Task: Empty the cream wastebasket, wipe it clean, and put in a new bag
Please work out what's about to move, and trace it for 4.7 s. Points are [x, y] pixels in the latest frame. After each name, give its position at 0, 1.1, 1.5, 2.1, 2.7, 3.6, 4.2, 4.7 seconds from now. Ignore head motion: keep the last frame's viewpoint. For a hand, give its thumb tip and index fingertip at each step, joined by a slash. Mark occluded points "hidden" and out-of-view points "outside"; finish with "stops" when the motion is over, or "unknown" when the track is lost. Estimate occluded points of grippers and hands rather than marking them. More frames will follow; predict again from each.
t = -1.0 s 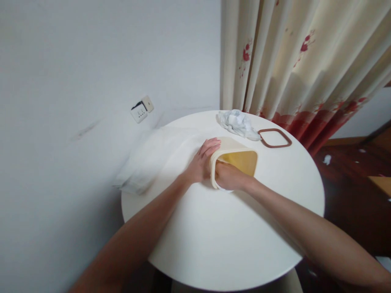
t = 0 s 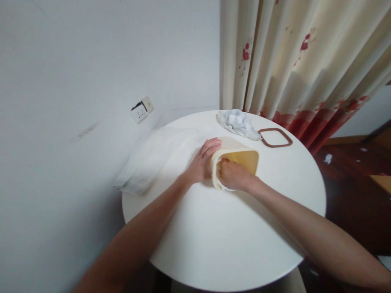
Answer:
white wiping tissue: hidden [224, 187] [222, 164] [223, 164] [222, 162] [221, 162] [221, 162] [219, 165]

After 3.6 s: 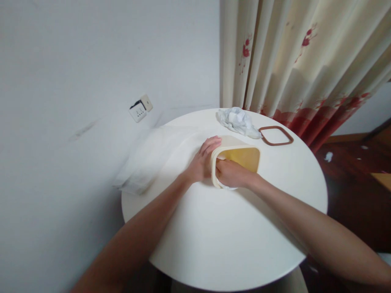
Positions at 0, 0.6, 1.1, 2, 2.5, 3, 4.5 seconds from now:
white wiping tissue: [221, 160] [221, 161] [218, 163] [221, 160] [220, 163] [224, 184] [222, 184]
right hand: [214, 172]/[213, 172] [216, 176]/[215, 176] [219, 172]/[221, 175] [216, 173]/[216, 173] [223, 177]/[222, 176] [220, 171]/[219, 169] [217, 172]/[215, 169]

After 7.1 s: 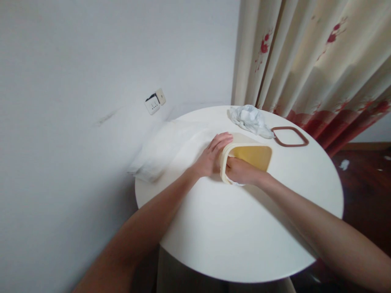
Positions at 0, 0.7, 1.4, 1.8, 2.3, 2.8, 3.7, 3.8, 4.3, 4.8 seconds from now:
white wiping tissue: [230, 159] [234, 182] [232, 159] [234, 182] [230, 178] [236, 183] [230, 156] [231, 157] [231, 157] [236, 185]
right hand: [223, 169]/[221, 167] [229, 169]/[228, 167] [228, 172]/[225, 172] [230, 168]/[230, 168] [225, 166]/[223, 170] [230, 169]/[230, 169] [223, 168]/[223, 169] [224, 165]/[224, 166] [224, 171]/[223, 171] [230, 169]/[231, 169]

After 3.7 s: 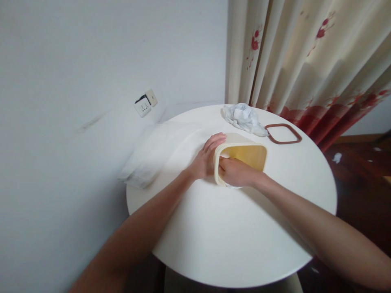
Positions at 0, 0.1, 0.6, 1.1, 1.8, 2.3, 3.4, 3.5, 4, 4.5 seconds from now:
white wiping tissue: [224, 157] [225, 158] [224, 158] [231, 186] [225, 158] stops
right hand: [217, 169]/[217, 171] [218, 167]/[218, 168] [218, 173]/[217, 173] [225, 170]/[225, 171] [221, 173]/[221, 174] [220, 171]/[220, 172] [220, 172]/[219, 174] [218, 168]/[218, 170] [220, 171]/[220, 174] [222, 171]/[223, 174]

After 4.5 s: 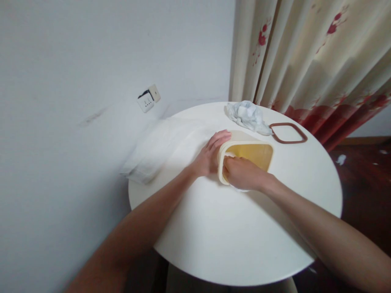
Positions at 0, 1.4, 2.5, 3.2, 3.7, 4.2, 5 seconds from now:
white wiping tissue: [228, 156] [229, 155] [227, 156] [227, 156] [228, 156] [225, 157] [234, 181]
left hand: [232, 173]/[231, 140] [232, 171]/[231, 140] [233, 169]/[231, 140] [232, 170]/[229, 137] [232, 173]/[229, 139] [231, 174]/[229, 139] [232, 165]/[227, 133]
right hand: [225, 170]/[226, 173] [223, 165]/[224, 169] [227, 165]/[229, 169] [221, 167]/[223, 173] [223, 168]/[224, 172] [225, 165]/[228, 169] [221, 161]/[213, 161]

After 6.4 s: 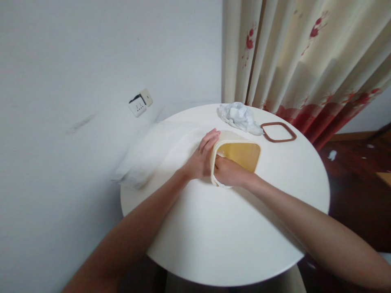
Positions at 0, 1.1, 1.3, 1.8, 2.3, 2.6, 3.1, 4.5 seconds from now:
white wiping tissue: [219, 157] [223, 157] [223, 157] [223, 181] [221, 182] stops
right hand: [212, 168]/[210, 167] [220, 170]/[221, 171] [217, 170]/[218, 172] [220, 168]/[221, 167] [212, 169]/[211, 171] [213, 170]/[211, 170] [213, 165]/[216, 168] [214, 167]/[215, 171]

